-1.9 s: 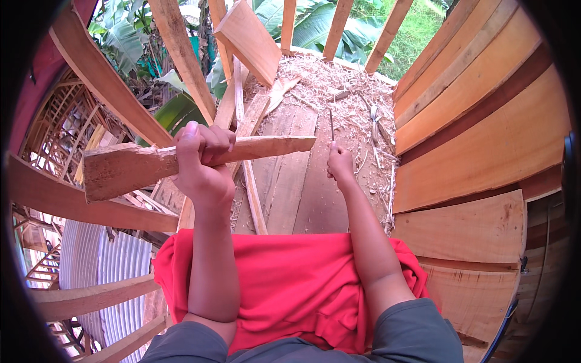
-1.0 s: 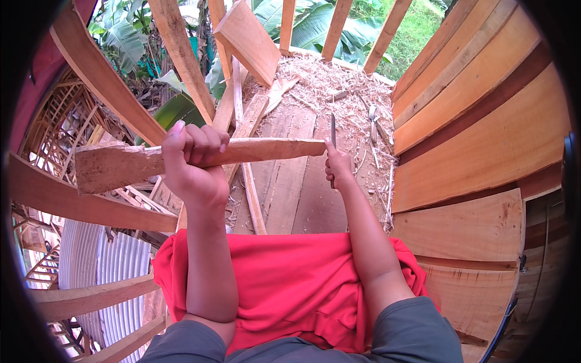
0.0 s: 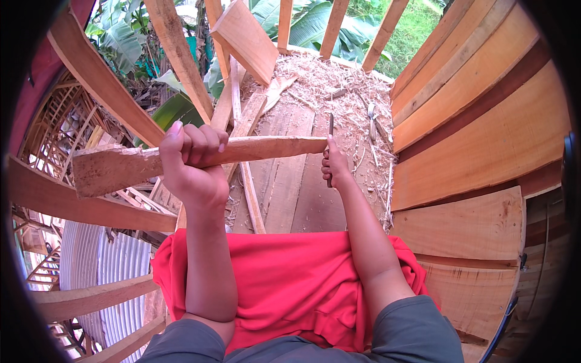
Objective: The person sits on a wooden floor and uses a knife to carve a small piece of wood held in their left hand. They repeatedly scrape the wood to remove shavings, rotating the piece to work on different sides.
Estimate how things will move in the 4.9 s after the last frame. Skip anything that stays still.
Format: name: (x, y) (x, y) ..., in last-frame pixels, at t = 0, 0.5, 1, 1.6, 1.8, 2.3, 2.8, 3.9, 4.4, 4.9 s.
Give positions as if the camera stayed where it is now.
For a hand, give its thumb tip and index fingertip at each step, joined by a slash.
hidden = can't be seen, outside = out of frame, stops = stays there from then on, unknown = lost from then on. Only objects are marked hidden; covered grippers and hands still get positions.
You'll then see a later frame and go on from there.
small knife: (330, 145) (340, 146) (335, 144) (288, 150) (272, 147) (290, 152) (278, 145) (273, 143) (278, 147) (288, 155)
left hand: (176, 125)/(181, 159) (173, 127)/(180, 160) (168, 128)/(177, 161) (206, 119)/(207, 152) (197, 119)/(200, 149) (226, 123)/(225, 152) (210, 118)/(213, 146) (214, 121)/(219, 149) (223, 121)/(225, 151) (223, 118)/(223, 150)
right hand: (330, 138)/(329, 156) (339, 139)/(336, 157) (336, 141)/(331, 153) (291, 160)/(291, 175) (280, 157)/(286, 171) (294, 156)/(295, 171) (279, 156)/(283, 170) (284, 153)/(287, 168) (288, 154)/(292, 167) (296, 158)/(297, 168)

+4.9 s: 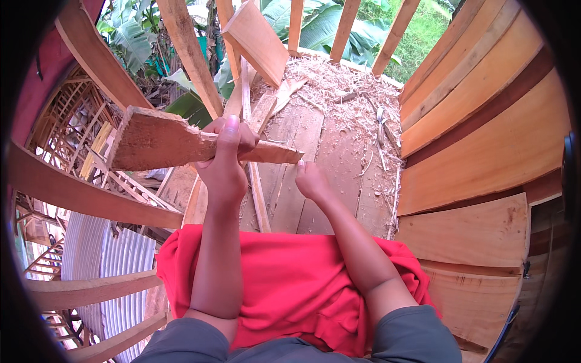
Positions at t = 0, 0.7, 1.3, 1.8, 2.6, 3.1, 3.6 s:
carved paddle-shaped wood piece: (205, 146) (200, 142) (201, 143) (201, 143) (197, 143) (195, 149) (173, 153)
small knife: (296, 156) (299, 151) (290, 147) (292, 149) (293, 154) (312, 160) (322, 156)
left hand: (233, 116)/(232, 148) (221, 116)/(224, 146) (216, 116)/(217, 144) (217, 115)/(219, 145) (214, 115)/(218, 142) (208, 116)/(214, 146) (177, 118)/(194, 142)
right hand: (303, 159)/(304, 169) (300, 161)/(302, 169) (296, 160)/(299, 170) (299, 160)/(302, 170) (301, 164)/(305, 172) (314, 169)/(320, 174) (327, 172)/(331, 164)

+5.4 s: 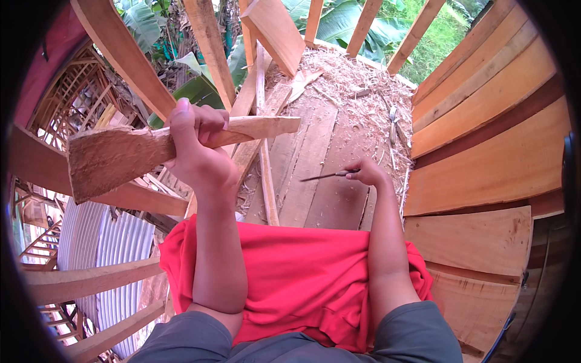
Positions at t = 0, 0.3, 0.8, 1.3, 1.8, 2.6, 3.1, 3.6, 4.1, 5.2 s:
carved paddle-shaped wood piece: (180, 142) (183, 141) (181, 141) (187, 140) (190, 140) (194, 140) (202, 136) (198, 140) (197, 136) (193, 139)
small knife: (334, 174) (350, 149) (350, 167) (357, 169) (331, 175) (329, 170) (316, 190) (329, 175) (328, 173) (330, 164)
left hand: (182, 103)/(191, 137) (186, 102)/(195, 136) (185, 104)/(199, 133) (189, 101)/(198, 136) (197, 102)/(210, 130) (203, 100)/(215, 135) (210, 99)/(218, 133) (209, 102)/(223, 134) (216, 101)/(228, 131) (212, 101)/(223, 134)
right hand: (347, 177)/(345, 169) (358, 163)/(357, 156) (364, 172)/(362, 164) (367, 172)/(371, 175) (335, 186)/(336, 194) (327, 176)/(328, 179) (316, 186)/(325, 182) (326, 183)/(332, 183) (329, 180)/(334, 179) (334, 170)/(338, 171)

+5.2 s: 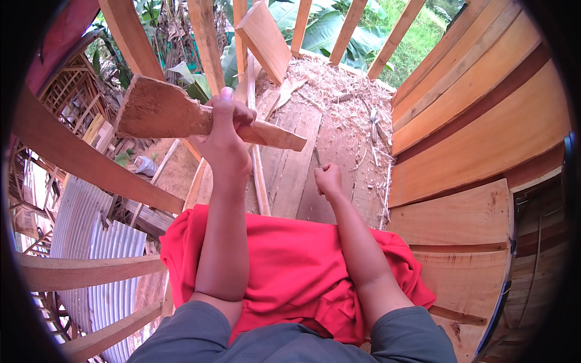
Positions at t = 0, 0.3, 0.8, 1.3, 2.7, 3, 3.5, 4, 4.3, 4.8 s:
carved paddle-shaped wood piece: (210, 122) (213, 120) (214, 119) (214, 119) (229, 118) (228, 119) (234, 118) (229, 121) stops
small knife: (320, 163) (330, 154) (337, 151) (347, 147) (377, 183) (387, 185) (386, 171) (387, 174) (390, 163) (374, 145)
thin pale wooden stick: (388, 190) (388, 190) (388, 190) (388, 190) (388, 190) (388, 190) (388, 190) (383, 186) (379, 185) (357, 168)
right hand: (323, 169)/(327, 169) (327, 163)/(331, 164) (340, 158)/(343, 159) (344, 157)/(349, 157) (349, 173)/(366, 179) (354, 181)/(376, 190) (358, 172)/(371, 174) (382, 186)/(382, 188) (385, 174)/(385, 178) (360, 157)/(364, 161)

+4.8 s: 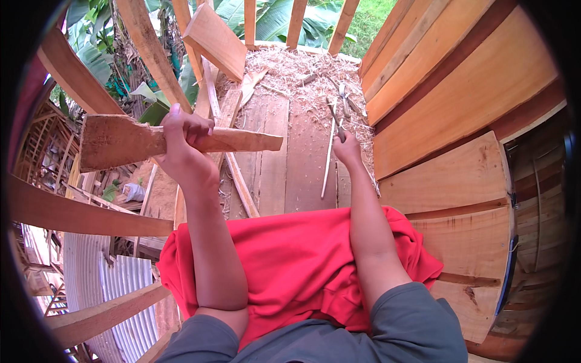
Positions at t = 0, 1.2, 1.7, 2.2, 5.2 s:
carved paddle-shaped wood piece: (179, 141) (170, 141) (160, 144) (160, 144) (237, 213)
small knife: (338, 125) (249, 189) (249, 189) (251, 182) (250, 148)
thin pale wooden stick: (329, 150) (342, 89) (233, 86) stops
left hand: (175, 105)/(182, 136) (169, 109)/(180, 135) (163, 112)/(174, 138) (167, 111)/(174, 136) (79, 343)/(102, 294)
right hand: (333, 136)/(338, 139) (348, 117)/(354, 116) (283, 93)/(285, 96) (268, 191)/(273, 186) (278, 156)/(275, 149)

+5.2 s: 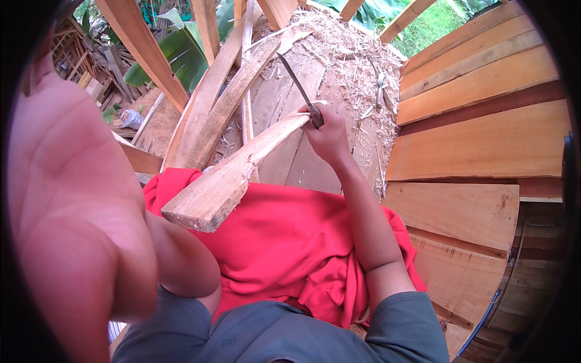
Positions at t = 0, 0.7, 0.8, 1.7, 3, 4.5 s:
carved paddle-shaped wood piece: (238, 168) (264, 105) (265, 97) (299, 69) (309, 87) (285, 83)
small knife: (305, 97) (369, 87) (367, 93) (378, 87) (372, 92) (383, 95)
right hand: (303, 121)/(303, 112) (317, 109)/(322, 111) (324, 109)/(324, 118) (314, 100)/(315, 114) (328, 98)/(321, 113) (316, 96)/(312, 118)

